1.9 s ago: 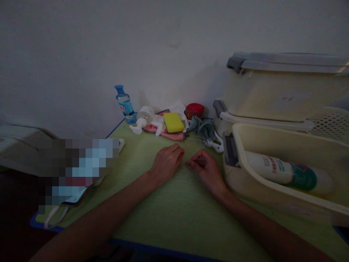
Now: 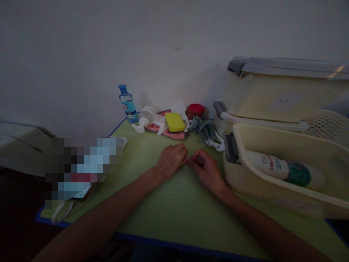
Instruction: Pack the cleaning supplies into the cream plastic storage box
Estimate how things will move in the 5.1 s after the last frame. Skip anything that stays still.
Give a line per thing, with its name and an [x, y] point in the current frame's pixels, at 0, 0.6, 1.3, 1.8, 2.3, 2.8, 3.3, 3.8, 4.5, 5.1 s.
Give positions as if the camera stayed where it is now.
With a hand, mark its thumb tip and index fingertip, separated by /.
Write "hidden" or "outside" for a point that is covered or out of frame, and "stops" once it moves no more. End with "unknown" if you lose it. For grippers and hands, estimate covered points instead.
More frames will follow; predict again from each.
pink cloth: [171, 134] [171, 134] [167, 125] [165, 119] [163, 141] [175, 140] stops
yellow sponge: [175, 122] [175, 122] [175, 118] [175, 108] [178, 127] [178, 127] [182, 129] [170, 105] [166, 112] [169, 110]
white glove: [160, 124] [160, 124] [158, 120] [155, 120] [155, 125] [167, 123] stops
left hand: [184, 154]/[184, 156] [171, 142]/[171, 144] [167, 141]/[170, 143] [161, 133]/[151, 120] [163, 133]/[159, 124] [158, 132]/[153, 119] [187, 142]/[186, 124] [176, 109]/[173, 104] [171, 122]/[171, 115] [176, 124]/[183, 119]
right hand: [191, 161]/[193, 161] [186, 144]/[183, 142] [183, 126]/[182, 128] [180, 117]/[180, 120] [178, 167]/[170, 162] [188, 178]/[181, 175] [190, 180]/[182, 175] stops

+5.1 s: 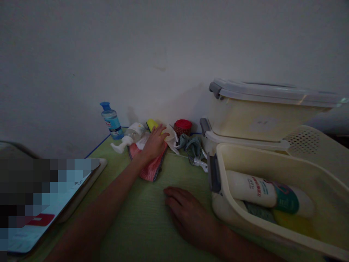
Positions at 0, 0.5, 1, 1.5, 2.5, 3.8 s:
yellow sponge: [154, 127] [150, 135] stops
gray-green cloth: [191, 146] [191, 146] [191, 146] [191, 146] [192, 145] [173, 175]
left hand: [162, 141]/[169, 135] [171, 148]/[173, 145] [168, 146]/[170, 148] [196, 157]/[205, 151] [190, 154]/[196, 144] [152, 171]/[158, 174]

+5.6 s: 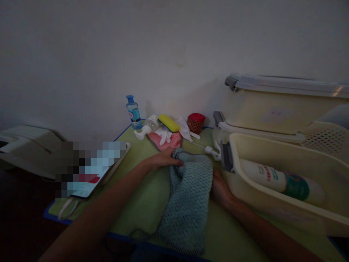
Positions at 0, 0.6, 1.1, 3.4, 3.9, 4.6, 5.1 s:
gray-green cloth: [187, 200] [174, 194] [174, 195] [187, 183] [195, 174] [191, 165] [173, 87]
left hand: [183, 165]/[186, 158] [181, 155]/[182, 152] [188, 152]/[188, 157] unknown

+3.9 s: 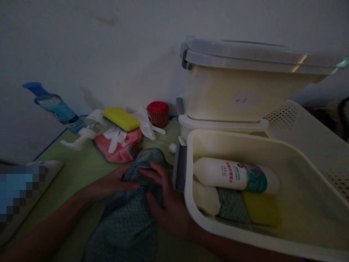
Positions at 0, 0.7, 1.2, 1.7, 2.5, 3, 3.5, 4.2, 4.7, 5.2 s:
gray-green cloth: [130, 211] [137, 187] [57, 65] [139, 103] stops
white spray trigger head with tube: [173, 148] [173, 148] [173, 148] [173, 148] [174, 153] [106, 98] hidden hidden [179, 126] [225, 137]
left hand: [139, 185]/[145, 172] [129, 177]/[135, 178] [72, 76]/[38, 49] unknown
right hand: [150, 196]/[149, 165] [145, 207]/[133, 199] [151, 211]/[135, 198] [150, 207]/[136, 196] [149, 207]/[134, 196] [150, 209]/[134, 195] [142, 209]/[141, 171] outside [327, 170]/[331, 172] [284, 152]/[282, 154]

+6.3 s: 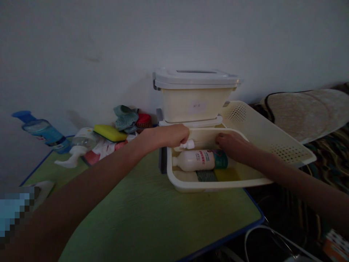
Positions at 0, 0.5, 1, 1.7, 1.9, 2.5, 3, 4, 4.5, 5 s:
right hand: [220, 143]/[220, 147] [237, 147]/[226, 150] [226, 141]/[226, 146] [218, 145]/[218, 147] [220, 143]/[219, 145] [222, 147]/[218, 147] [223, 152]/[219, 151] [225, 146]/[220, 146] [222, 148]/[219, 147] [237, 142]/[226, 146]

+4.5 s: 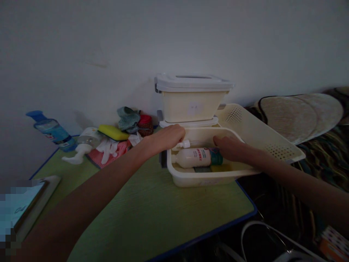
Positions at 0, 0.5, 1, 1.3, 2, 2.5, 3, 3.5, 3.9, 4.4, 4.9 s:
left hand: [178, 138]/[179, 142] [178, 139]/[179, 143] [178, 140]/[180, 144] [177, 139]/[180, 143] [178, 140]/[179, 144] [182, 136]/[181, 139] [156, 133]/[157, 137] [124, 146]/[126, 145] [124, 160]/[126, 152] [124, 161]/[132, 161] [97, 154]/[99, 147]
right hand: [218, 146]/[216, 146] [231, 140]/[222, 145] [237, 154]/[230, 150] [236, 156]/[228, 149] [227, 152]/[223, 150] [223, 147]/[221, 150] [193, 198]/[192, 199] [151, 220]/[154, 221] [157, 205]/[157, 209] [161, 200]/[156, 207] [162, 201]/[154, 207]

